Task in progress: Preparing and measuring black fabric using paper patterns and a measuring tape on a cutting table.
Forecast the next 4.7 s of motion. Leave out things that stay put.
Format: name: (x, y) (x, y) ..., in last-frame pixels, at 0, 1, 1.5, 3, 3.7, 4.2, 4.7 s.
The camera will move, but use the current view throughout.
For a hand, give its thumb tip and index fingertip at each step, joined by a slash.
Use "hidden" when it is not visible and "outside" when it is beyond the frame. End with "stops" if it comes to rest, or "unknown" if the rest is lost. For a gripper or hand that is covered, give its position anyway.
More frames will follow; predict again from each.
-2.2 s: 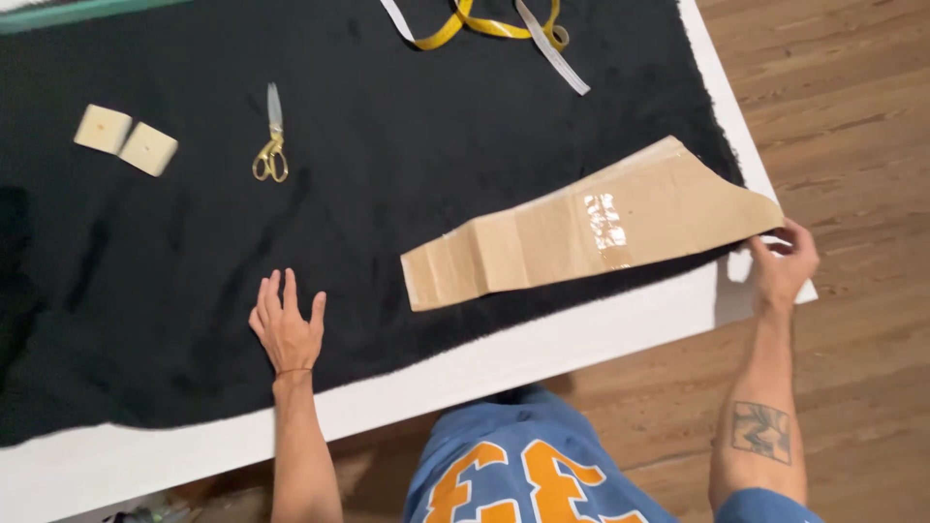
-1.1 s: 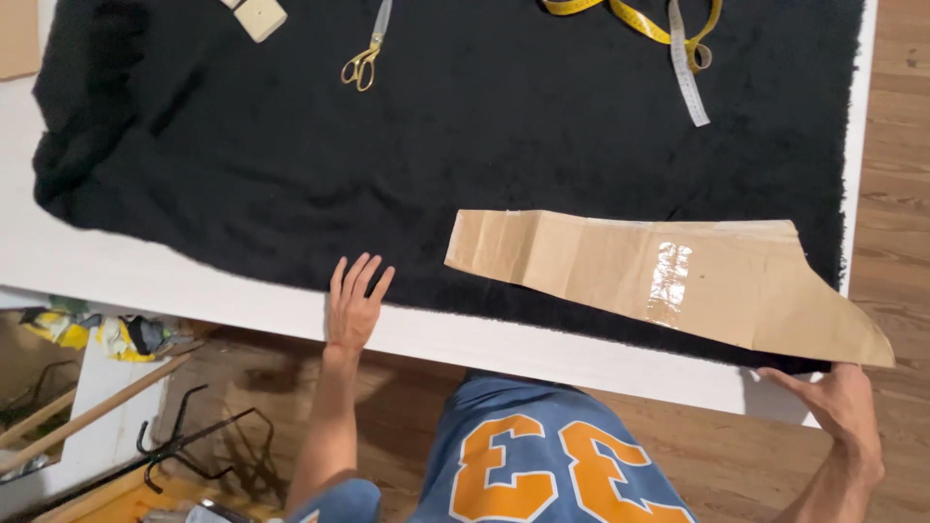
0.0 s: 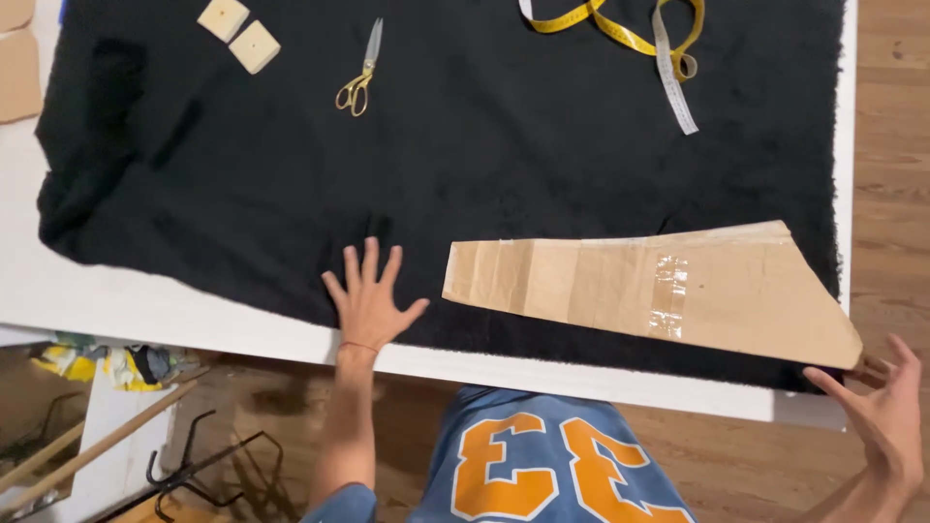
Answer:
long tapered brown paper pattern: (661, 291) (634, 329) (639, 321) (639, 321) (639, 321) (633, 325) (621, 316)
large black fabric: (450, 123) (437, 134) (437, 134) (408, 130) (407, 126) (435, 137) (448, 145)
left hand: (427, 301)/(397, 249) (437, 318)/(425, 308) (421, 305)/(406, 295) (156, 311)/(152, 320) (307, 295)/(284, 263) (377, 273)/(366, 264) (344, 310)/(328, 315)
right hand: (810, 373)/(882, 346) (817, 362)/(839, 348) (873, 365)/(882, 358) (314, 235)/(317, 220) (483, 205)/(496, 185) (841, 334)/(847, 323) (833, 339)/(833, 339)

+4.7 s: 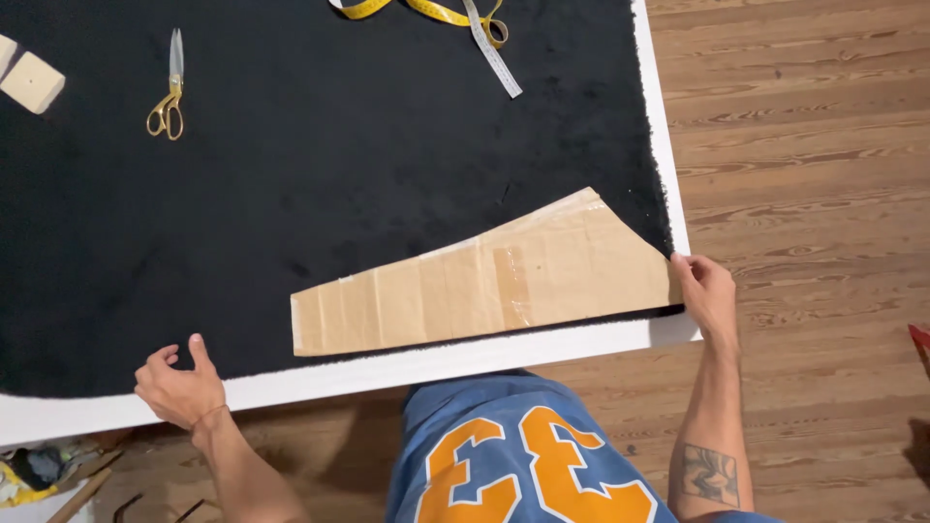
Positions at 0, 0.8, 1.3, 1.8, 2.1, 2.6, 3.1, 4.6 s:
long tapered brown paper pattern: (501, 283) (513, 300) (510, 308) (503, 282) (503, 289) (503, 293) (500, 293) (511, 298)
left hand: (198, 345)/(180, 355) (160, 384)/(155, 394) (316, 346)/(292, 329) (298, 326)/(283, 314) (306, 337)/(285, 317) (311, 337)/(295, 318) (457, 364)/(445, 292) (468, 365)/(463, 292)
right hand: (669, 261)/(673, 261) (693, 284)/(692, 284) (650, 288)/(666, 273) (641, 252)/(657, 249) (638, 264)/(657, 263) (659, 286)/(679, 274) (685, 293)/(684, 279) (537, 308)/(567, 254)

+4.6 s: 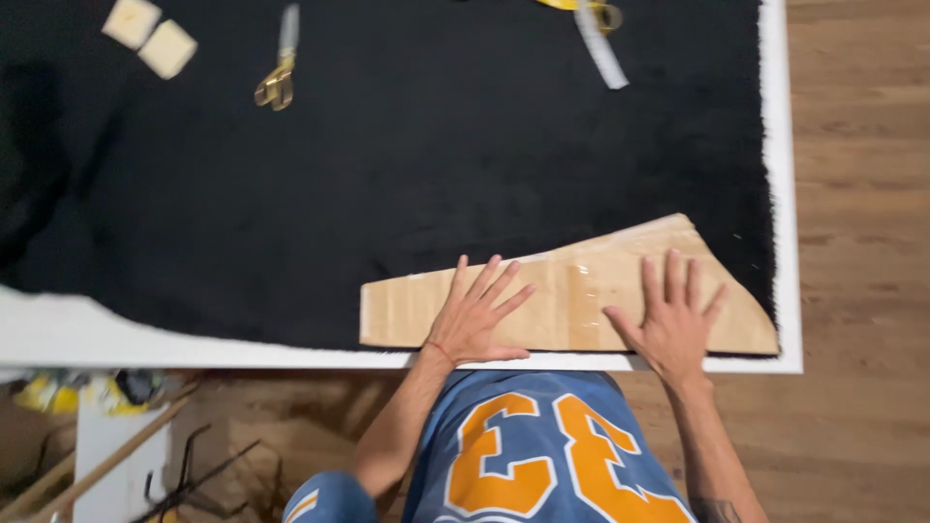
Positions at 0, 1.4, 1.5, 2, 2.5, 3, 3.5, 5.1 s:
long tapered brown paper pattern: (574, 298) (574, 304) (576, 302) (572, 298) (581, 260) stops
large black fabric: (371, 116) (371, 116) (371, 116) (371, 116) (371, 116) (371, 116) (366, 73) (368, 93)
square cream pattern weight: (131, 20) (131, 20) (131, 20) (131, 20) (131, 20) (131, 20) (131, 20) (155, 16)
left hand: (526, 358)/(530, 285) (448, 356)/(437, 290) (447, 353)/(436, 290) (440, 346)/(421, 283) (391, 305)/(358, 249) (234, 142)/(202, 125) outside (171, 7)/outside
right hand: (605, 311)/(645, 260) (584, 307)/(623, 248) (584, 306)/(623, 248) (579, 303)/(619, 245) (580, 284)/(624, 224) (625, 82)/(674, 43) outside outside

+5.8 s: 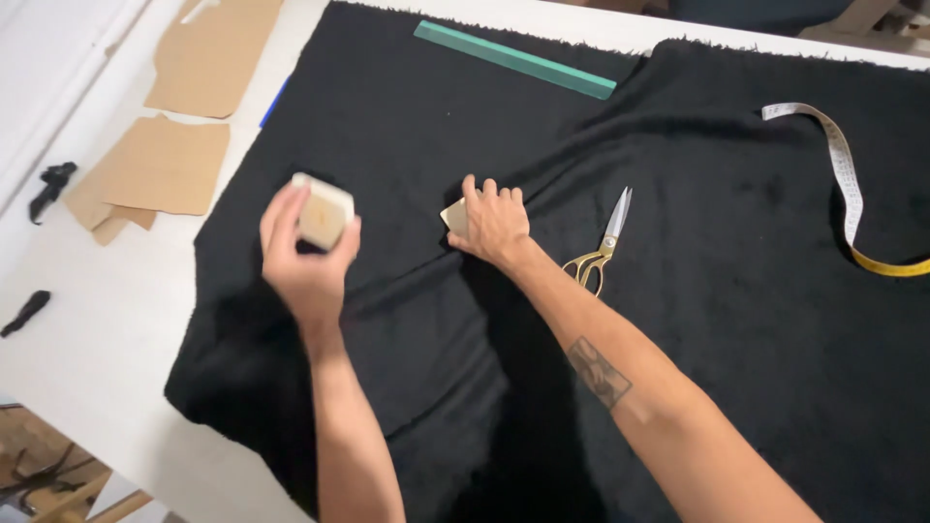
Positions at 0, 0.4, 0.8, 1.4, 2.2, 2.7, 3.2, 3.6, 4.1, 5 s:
large black fabric: (639, 312) (639, 312) (639, 312) (639, 312) (639, 312) (639, 312) outside outside outside outside
square cream pattern weight: (323, 214) (371, 412) outside outside outside stops
square cream pattern weight: (459, 219) (525, 154) outside outside outside stops
left hand: (353, 222)/(308, 190) (418, 441)/(365, 411) outside outside outside outside outside outside outside outside
right hand: (450, 239)/(471, 183) (529, 178)/(554, 128) outside outside outside outside outside outside outside outside

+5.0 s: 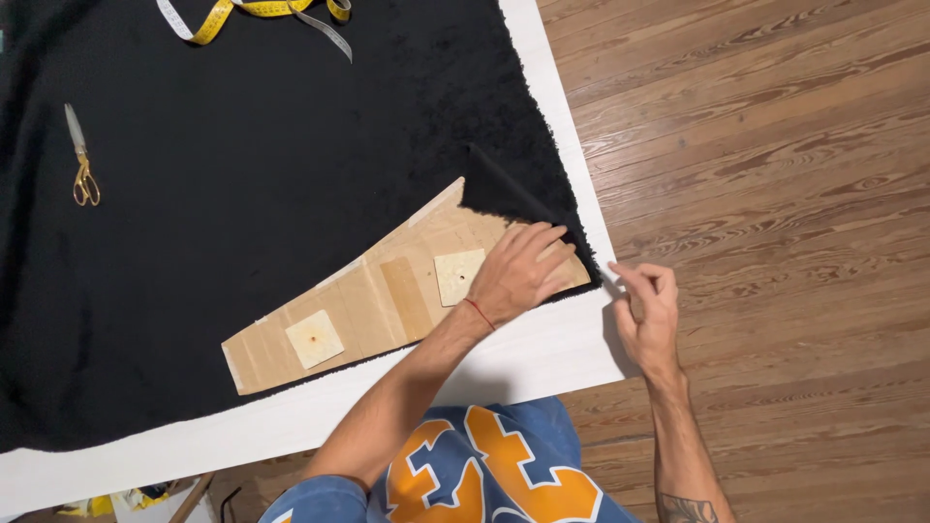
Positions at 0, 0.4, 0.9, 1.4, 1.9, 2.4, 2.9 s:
left hand: (568, 279)/(569, 247) (572, 290)/(572, 223) (565, 278)/(559, 231) (507, 310)/(512, 302) (500, 321)/(510, 310) (513, 382)/(529, 335) (409, 348)/(395, 296)
right hand: (621, 300)/(611, 269) (605, 314)/(593, 282) (616, 302)/(616, 280) (572, 280)/(590, 286) (573, 281)/(592, 285) (519, 261)/(521, 242) (450, 280)/(454, 229)

